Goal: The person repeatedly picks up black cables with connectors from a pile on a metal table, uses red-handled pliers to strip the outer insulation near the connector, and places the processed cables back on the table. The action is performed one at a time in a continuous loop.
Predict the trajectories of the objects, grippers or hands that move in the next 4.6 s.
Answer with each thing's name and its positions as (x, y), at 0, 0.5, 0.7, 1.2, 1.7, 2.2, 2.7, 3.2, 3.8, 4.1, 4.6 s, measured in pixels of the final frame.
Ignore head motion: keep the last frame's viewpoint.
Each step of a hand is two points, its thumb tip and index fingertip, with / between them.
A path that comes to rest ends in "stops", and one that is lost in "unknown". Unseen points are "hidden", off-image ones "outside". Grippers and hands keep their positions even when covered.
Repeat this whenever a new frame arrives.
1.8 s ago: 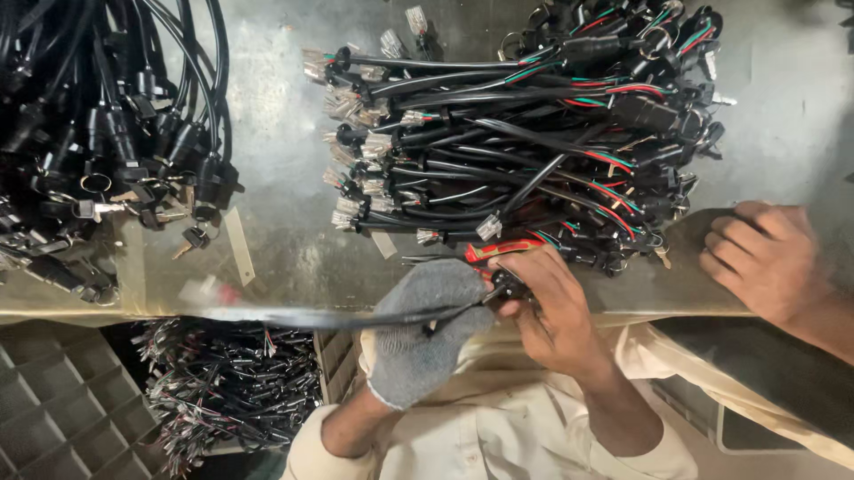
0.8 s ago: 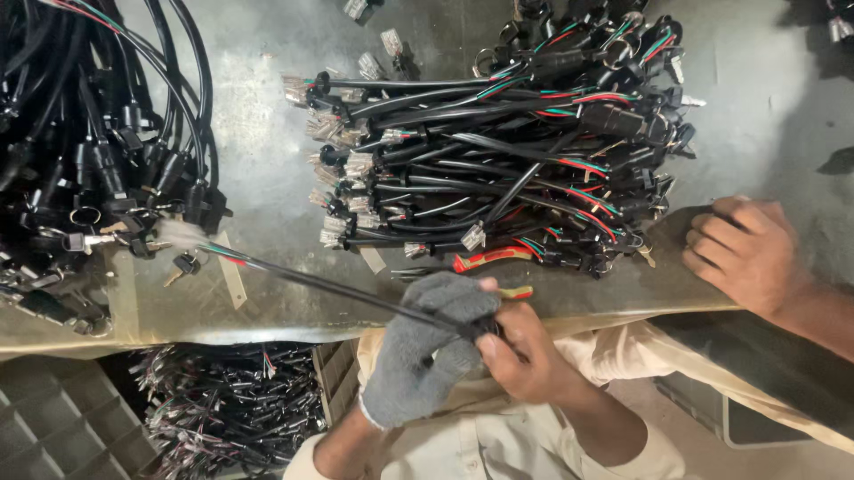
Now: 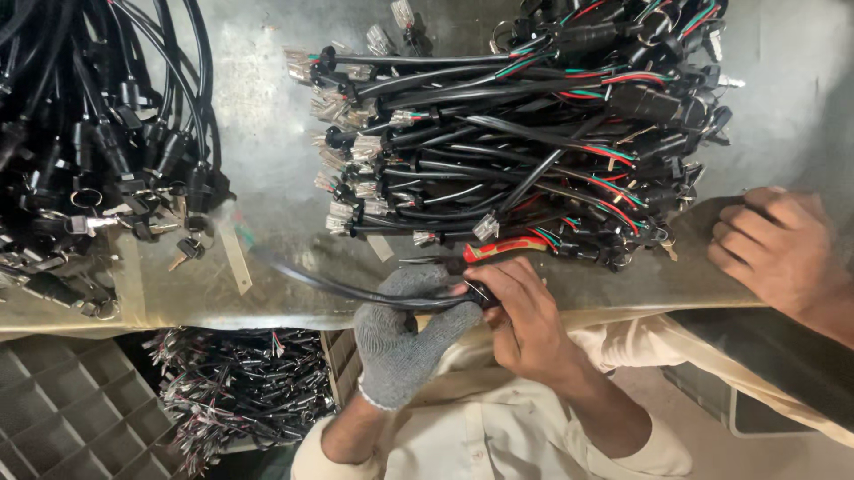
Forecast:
red and yellow pliers: (480, 256) (480, 256) (480, 256) (480, 256) (474, 265) (503, 302) (497, 304) (494, 305) (488, 310) (488, 311) (484, 277)
black cable with key switch: (354, 295) (346, 286) (358, 269) (425, 245) (412, 154) (519, 189) (516, 196) (487, 166) (519, 169) (536, 205) hidden
left hand: (473, 312)/(446, 276) (471, 312)/(461, 266) (474, 345)/(487, 300) (483, 329)/(487, 314) (407, 297)/(420, 261) (430, 314)/(458, 288) (454, 357)/(437, 269) (469, 335)/(437, 278) (462, 344)/(439, 270) (446, 367)/(447, 300) (310, 240)/(224, 203)
right hand: (508, 312)/(484, 272) (488, 322)/(479, 315) (487, 329)/(483, 314) (483, 334)/(479, 293) (465, 291)/(483, 241) (483, 303)/(486, 287) (488, 296)/(482, 269) (479, 311)/(493, 284) (470, 307)/(486, 285) (472, 312)/(482, 285) (472, 246)/(513, 199)

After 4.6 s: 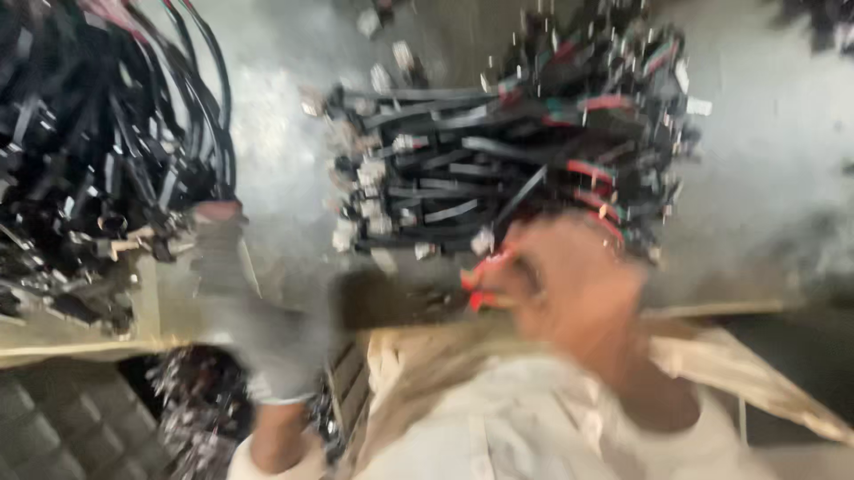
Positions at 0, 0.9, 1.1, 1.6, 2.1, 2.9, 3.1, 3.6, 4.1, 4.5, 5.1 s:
red and yellow pliers: (480, 284) (478, 266) stops
black cable with key switch: hidden (683, 232) (405, 428) (452, 302) (601, 387) (374, 329) (335, 336) (346, 298) (369, 292) (352, 282) (358, 308)
left hand: (321, 252)/(248, 217) (492, 312)/(506, 284) (494, 289)/(511, 291) (434, 315)/(468, 287) (551, 393)/(553, 362) (458, 326)/(447, 290) (465, 323)/(435, 267) (471, 323)/(456, 293) (465, 314)/(441, 271) (487, 345)/(503, 298) (482, 350)/(485, 322)
right hand: (469, 255)/(504, 212) (630, 315)/(611, 296) (454, 429)/(460, 404) (490, 349)/(497, 329) (825, 357)/(739, 400) (495, 308)/(488, 269) (500, 306)/(489, 280) (500, 322)/(476, 286) (480, 326)/(471, 292) (729, 235)/(690, 236) (733, 239)/(700, 242)

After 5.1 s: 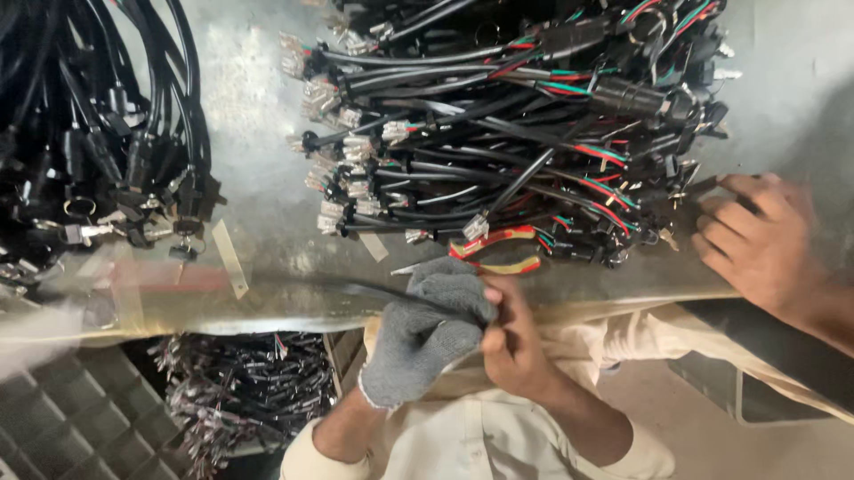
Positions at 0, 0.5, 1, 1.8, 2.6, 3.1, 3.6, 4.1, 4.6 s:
red and yellow pliers: (474, 252) (464, 260) (562, 257) (493, 306) (510, 317) (500, 316) (461, 268) (486, 252) (486, 252)
black cable with key switch: (354, 289) (385, 169) (453, 172) (519, 179) (557, 179) (548, 177) (257, 319) (189, 69) (189, 69)
left hand: (481, 339)/(485, 309) (421, 309)/(433, 283) (410, 316)/(435, 285) (463, 364)/(441, 273) (466, 333)/(446, 288) (471, 350)/(457, 279) (278, 316)/(205, 260) (468, 278)/(452, 227) (504, 288)/(513, 256)
right hand: (757, 217)/(719, 219) (771, 189)/(735, 201) (721, 237)/(701, 215) (642, 252)/(641, 208) (499, 308)/(514, 293) (474, 304)/(483, 281) (438, 302)/(474, 243) (507, 72)/(510, 44) (538, 256)/(498, 226)

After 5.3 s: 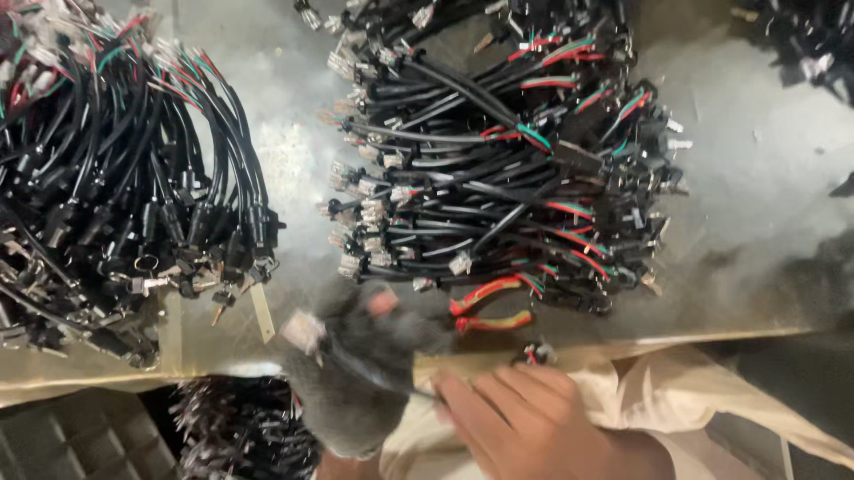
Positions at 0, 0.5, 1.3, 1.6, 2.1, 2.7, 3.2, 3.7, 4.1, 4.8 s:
red and yellow pliers: (474, 307) (474, 307) (474, 307) (474, 307) (474, 307) (474, 307) (474, 307) (474, 307) (479, 314) (494, 337)
black cable with key switch: (420, 389) (565, 412) (349, 352) (344, 351) (334, 359) (317, 361) (340, 440) (344, 256) (396, 229) (533, 240)
left hand: (408, 289)/(424, 288) (478, 361)/(488, 343) (458, 329)/(456, 302) (461, 357)/(403, 297) (479, 353)/(461, 323) (466, 344)/(465, 320) (476, 435)/(489, 391) (433, 339)/(437, 296) (416, 354)/(417, 329) (457, 397)/(434, 315)
right hand: (466, 407)/(465, 381) (615, 434)/(589, 435) (503, 329)/(485, 304) (502, 341)/(486, 314) (503, 345)/(485, 311) (491, 353)/(481, 345) (492, 416)/(464, 374) (466, 389)/(474, 323) (475, 344)/(491, 300) (467, 330)/(488, 317)

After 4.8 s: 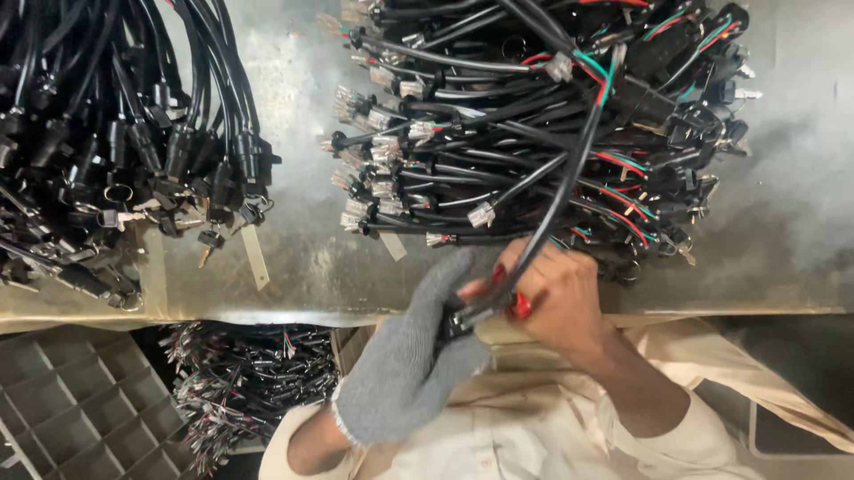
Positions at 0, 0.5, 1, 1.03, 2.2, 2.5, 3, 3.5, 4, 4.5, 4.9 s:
red and yellow pliers: (515, 299) (510, 312) (520, 320) (520, 320) (481, 278) (498, 239) stops
black cable with key switch: (563, 193) (502, 169) (550, 177) (557, 174) (401, 275) hidden hidden hidden hidden hidden hidden
black cable with key switch: hidden hidden hidden hidden hidden hidden hidden hidden hidden (458, 193) (462, 315)
left hand: (465, 355)/(444, 268) (486, 337)/(450, 276) (480, 331)/(464, 288) (477, 330)/(462, 288) (408, 301)/(386, 259) (235, 158)/(92, 106) (499, 204)/(494, 135) (551, 218)/(550, 128) (532, 163)/(546, 84) (521, 303)/(526, 281) (483, 276)/(504, 268)
right hand: (478, 286)/(503, 275) (488, 311)/(500, 290) (504, 315)/(521, 301) (503, 315)/(520, 301) (459, 287)/(492, 251) (444, 284)/(489, 229) (563, 91)/(603, 72) (570, 137)/(613, 102) (614, 69)/(629, 59) (565, 343)/(525, 248) (481, 400)/(443, 360)

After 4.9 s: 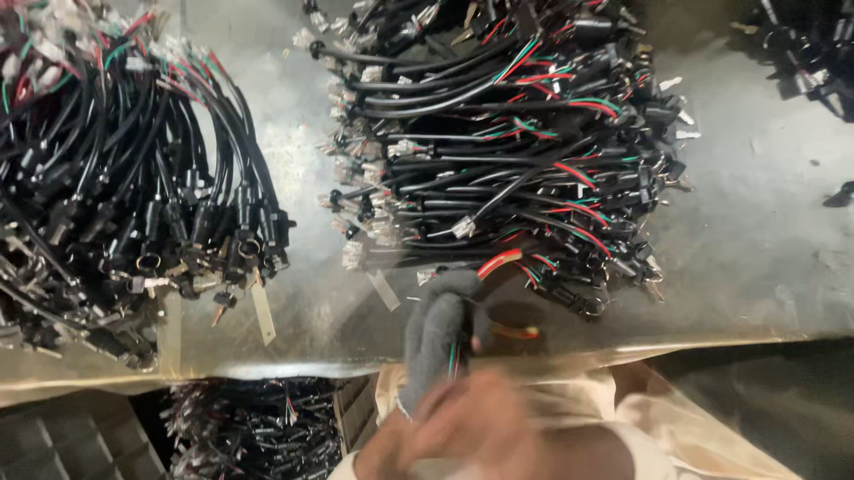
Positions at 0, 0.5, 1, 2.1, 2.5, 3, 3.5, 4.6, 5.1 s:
red and yellow pliers: (491, 283) (491, 283) (491, 283) (491, 283) (491, 283) (491, 283) (491, 283) (491, 283) (552, 283)
black cable with key switch: (454, 360) (414, 363) (617, 437) (318, 388) (365, 276) (342, 261) (394, 244) (406, 224) (483, 222)
left hand: (473, 324)/(492, 316) (430, 390)/(451, 373) (542, 399)/(551, 387) (490, 364)/(470, 340) (492, 354)/(480, 314) (472, 349)/(465, 328) (484, 349)/(453, 291) (438, 342)/(448, 309) (439, 366)/(458, 347)
right hand: (472, 438)/(436, 403) (471, 379)/(470, 343) outside/(766, 455) (518, 345)/(493, 308) (516, 356)/(493, 318) (484, 352)/(474, 319) (500, 355)/(483, 344) (476, 358)/(477, 289) (584, 325)/(536, 279)

